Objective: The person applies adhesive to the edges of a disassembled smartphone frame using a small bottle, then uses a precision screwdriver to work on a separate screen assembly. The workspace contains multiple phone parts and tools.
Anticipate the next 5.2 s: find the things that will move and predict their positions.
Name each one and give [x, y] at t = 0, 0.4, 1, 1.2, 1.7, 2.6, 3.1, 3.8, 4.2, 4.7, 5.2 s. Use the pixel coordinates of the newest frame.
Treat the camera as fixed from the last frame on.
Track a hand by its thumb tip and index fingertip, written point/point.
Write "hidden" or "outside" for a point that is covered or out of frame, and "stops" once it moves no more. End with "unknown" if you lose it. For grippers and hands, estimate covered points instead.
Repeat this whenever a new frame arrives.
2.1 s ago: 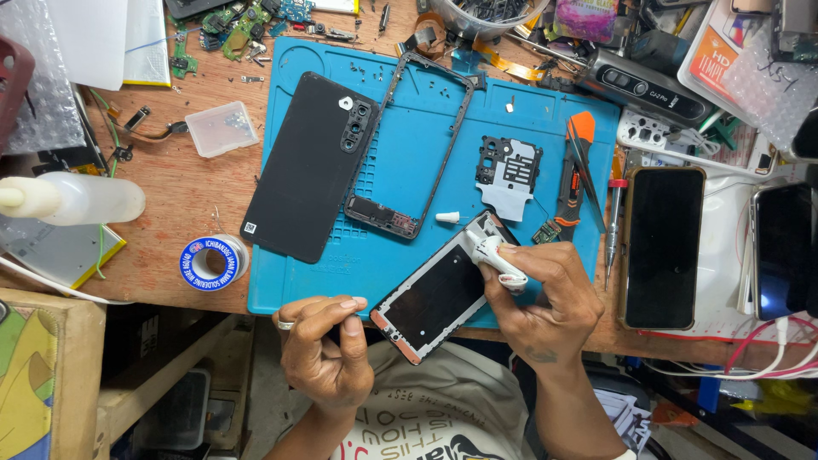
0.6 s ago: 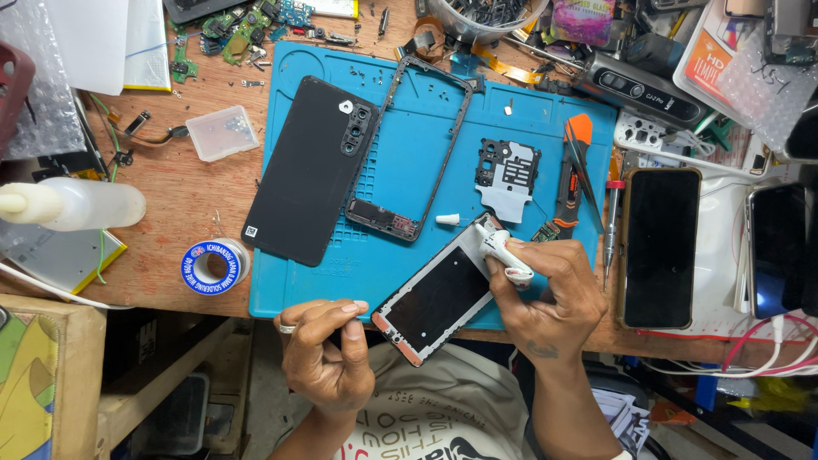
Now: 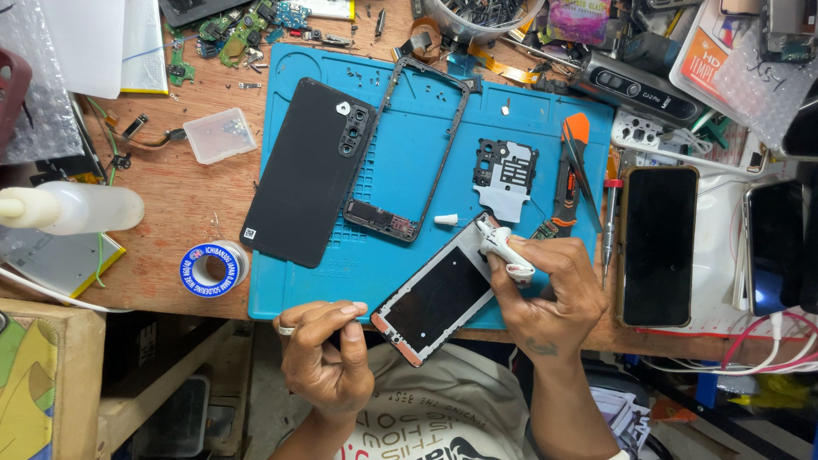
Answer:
white glue tube: [507, 253] [508, 253] [509, 252] [509, 252] [510, 250] [511, 249] [513, 249] [513, 248] [519, 248] [569, 239] [655, 199]
right hand: [490, 255]/[512, 245] [491, 253]/[512, 242] [492, 254]/[513, 244] [493, 252]/[513, 244] [494, 250]/[515, 242] [494, 249]/[517, 240] [497, 249]/[518, 240] [497, 249]/[518, 241] [502, 247]/[527, 243] [557, 244]/[580, 236] [674, 221]/[662, 191]

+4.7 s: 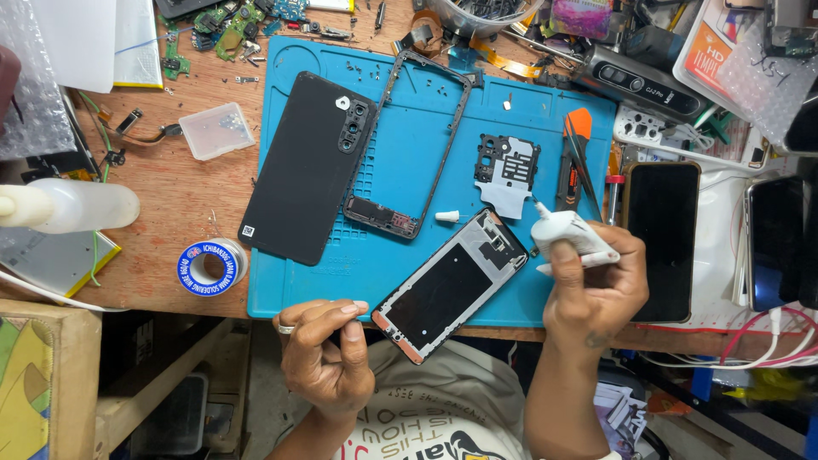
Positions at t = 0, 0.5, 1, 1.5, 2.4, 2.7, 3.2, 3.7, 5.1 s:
white glue tube: [571, 236] [659, 196] [684, 299] [659, 310] outside [709, 347] [561, 357] [553, 356] [572, 388]
small white glue cap: [447, 216] [447, 216] [447, 216] [447, 211] [605, 418] [511, 396] [482, 353] [490, 365] [508, 364]
left hand: [354, 317]/[354, 313] [357, 319]/[358, 309] [456, 246]/[454, 227] [465, 229]/[458, 216] [599, 441]/[606, 426] [506, 453]/[522, 440] [503, 408]/[495, 390] [514, 422]/[503, 400] [528, 427]/[510, 399]
right hand: [559, 242]/[583, 233] [679, 218]/[666, 187] [704, 314]/[675, 297] [684, 325]/[656, 302] outside [724, 371]/[702, 347] [581, 370]/[559, 333] [570, 373]/[552, 336] [558, 402]/[579, 381]

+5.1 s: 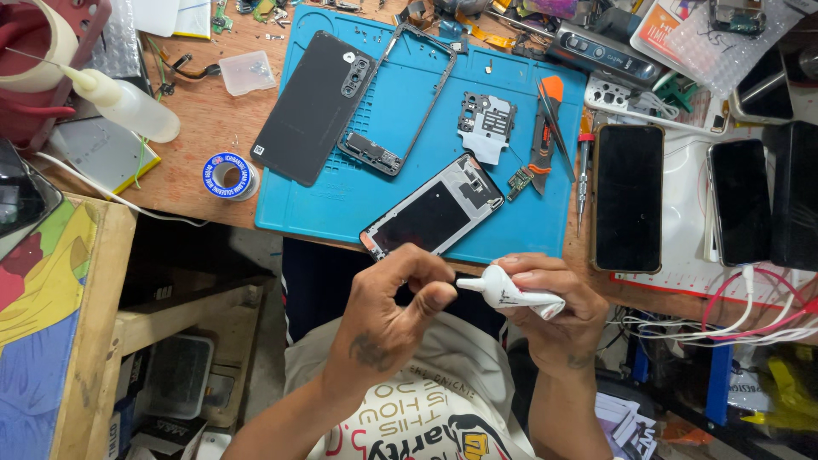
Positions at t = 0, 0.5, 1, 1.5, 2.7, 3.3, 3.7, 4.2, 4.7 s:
white glue tube: [515, 291] [516, 294] [515, 297] [507, 330] [485, 350] [335, 143] [216, 14] [203, 24] [195, 33]
small white glue cap: [465, 284] [470, 281] [469, 297] [468, 315] hidden hidden hidden [157, 25] [145, 18]
left hand: [460, 296]/[451, 285] [476, 302]/[467, 269] [471, 300]/[479, 283] [466, 312]/[454, 316] [449, 361]/[436, 357] [246, 317]/[265, 299] [266, 306]/[282, 300] [276, 289]/[289, 285] [312, 302]/[321, 288]
right hand: [503, 306]/[521, 284] [500, 304]/[519, 280] [504, 309]/[518, 282] [496, 348]/[508, 322] [490, 369]/[478, 326] [350, 175]/[348, 126] [219, 26]/outside [204, 35]/outside [389, 155]/[366, 34]

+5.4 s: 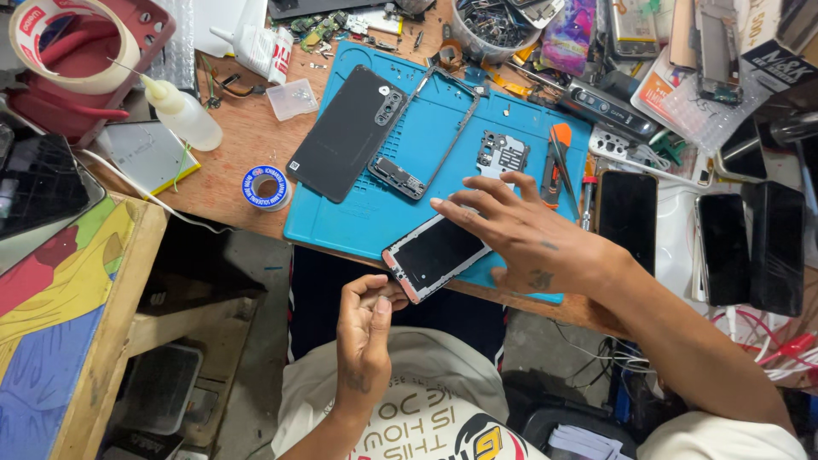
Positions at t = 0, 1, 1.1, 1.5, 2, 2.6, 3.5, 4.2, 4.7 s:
silver and black phone chassis with orange end: [442, 249] [422, 205] [412, 187] [396, 155] [396, 157] [406, 168] stops
copper-backed screen assembly with flex cable: outside outside outside outside outside outside outside outside [495, 217]
left hand: [383, 300]/[387, 278] [314, 230]/[326, 199] [297, 212]/[312, 173] [321, 245]/[316, 198] [339, 251]/[342, 215] [347, 253]/[351, 234] [349, 253]/[356, 237] [349, 255]/[356, 239] [461, 297]/[456, 240]
right hand: [502, 276]/[433, 197] [451, 249]/[425, 132] [437, 234]/[422, 109] [413, 203]/[423, 79] [407, 202]/[427, 86] outside outside outside [502, 266]/[563, 166]

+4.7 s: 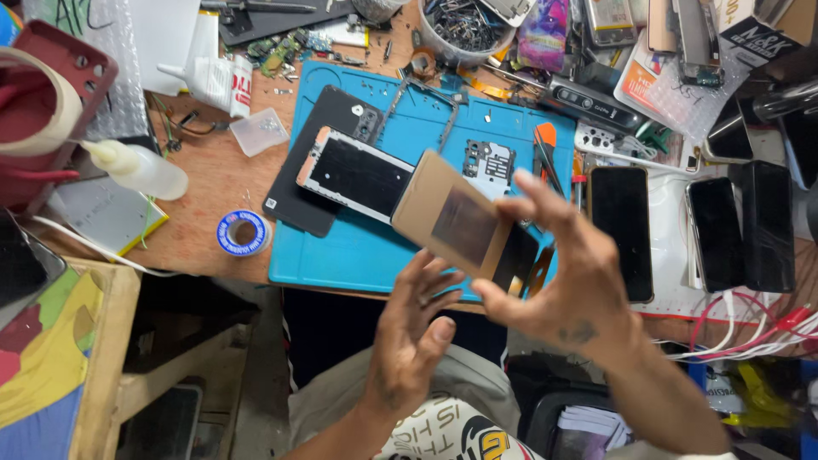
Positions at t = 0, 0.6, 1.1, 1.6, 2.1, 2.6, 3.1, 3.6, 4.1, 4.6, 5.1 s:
copper-backed screen assembly with flex cable: [468, 226] [437, 279] [434, 284] [432, 289] [435, 283] [422, 250] [395, 247] [399, 267] [417, 276] stops
dark blue-grey rotary pen tool: hidden hidden hidden hidden [644, 86] [644, 86] [644, 86] [644, 86] [600, 68] [582, 67] [626, 71]
left hand: [441, 319]/[431, 253] [440, 309]/[451, 326] [455, 329]/[452, 304] [445, 333]/[445, 310] [450, 320]/[447, 304] [442, 289]/[436, 274] [421, 286]/[415, 272] [431, 313]/[423, 289] [451, 327]/[443, 295] stops
right hand: [482, 277]/[529, 170] [502, 340]/[527, 268] [507, 348]/[501, 294] [509, 347]/[496, 295] [508, 324]/[499, 284] outside/[807, 216] outside [620, 131]/[630, 102] [602, 77]/[590, 47] [584, 94]/[587, 57] [617, 91]/[628, 56]

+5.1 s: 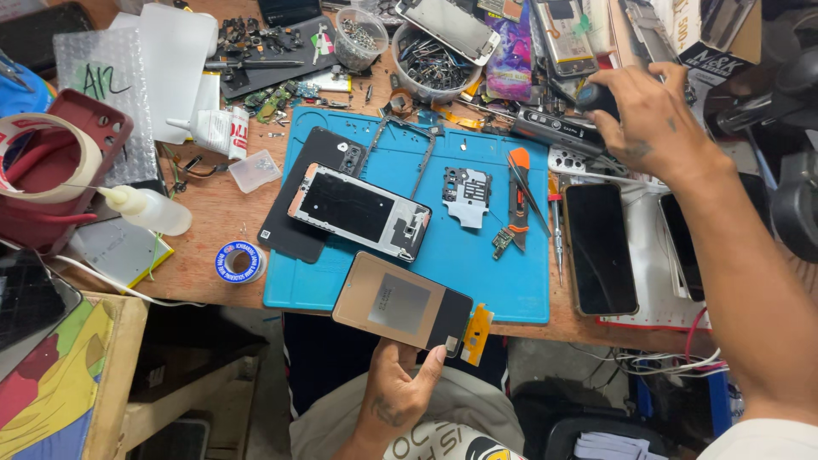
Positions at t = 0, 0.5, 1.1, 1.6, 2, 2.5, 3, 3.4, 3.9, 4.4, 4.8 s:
dark blue-grey rotary pen tool: [596, 98] [671, 104] [731, 121] [559, 301] [547, 330] [612, 325] [617, 305] [632, 293] [611, 259] [574, 255] [594, 264]
left hand: [440, 353]/[435, 326] [443, 350]/[437, 324] [441, 360]/[433, 335] [444, 352]/[441, 345] [454, 342]/[452, 347] [447, 338]/[447, 351] [445, 336]/[450, 350] [473, 374]/[469, 370] [502, 371]/[482, 301] [493, 384]/[483, 322] [474, 377]/[474, 340]
right hand: [594, 117]/[600, 85] [654, 127]/[676, 91] [786, 120]/[774, 94] [535, 321]/[537, 253] [520, 347]/[521, 290] [655, 360]/[642, 292] [687, 335]/[644, 279] [716, 323]/[686, 263] [684, 257]/[632, 224] [632, 229]/[585, 223] [661, 248]/[608, 232]

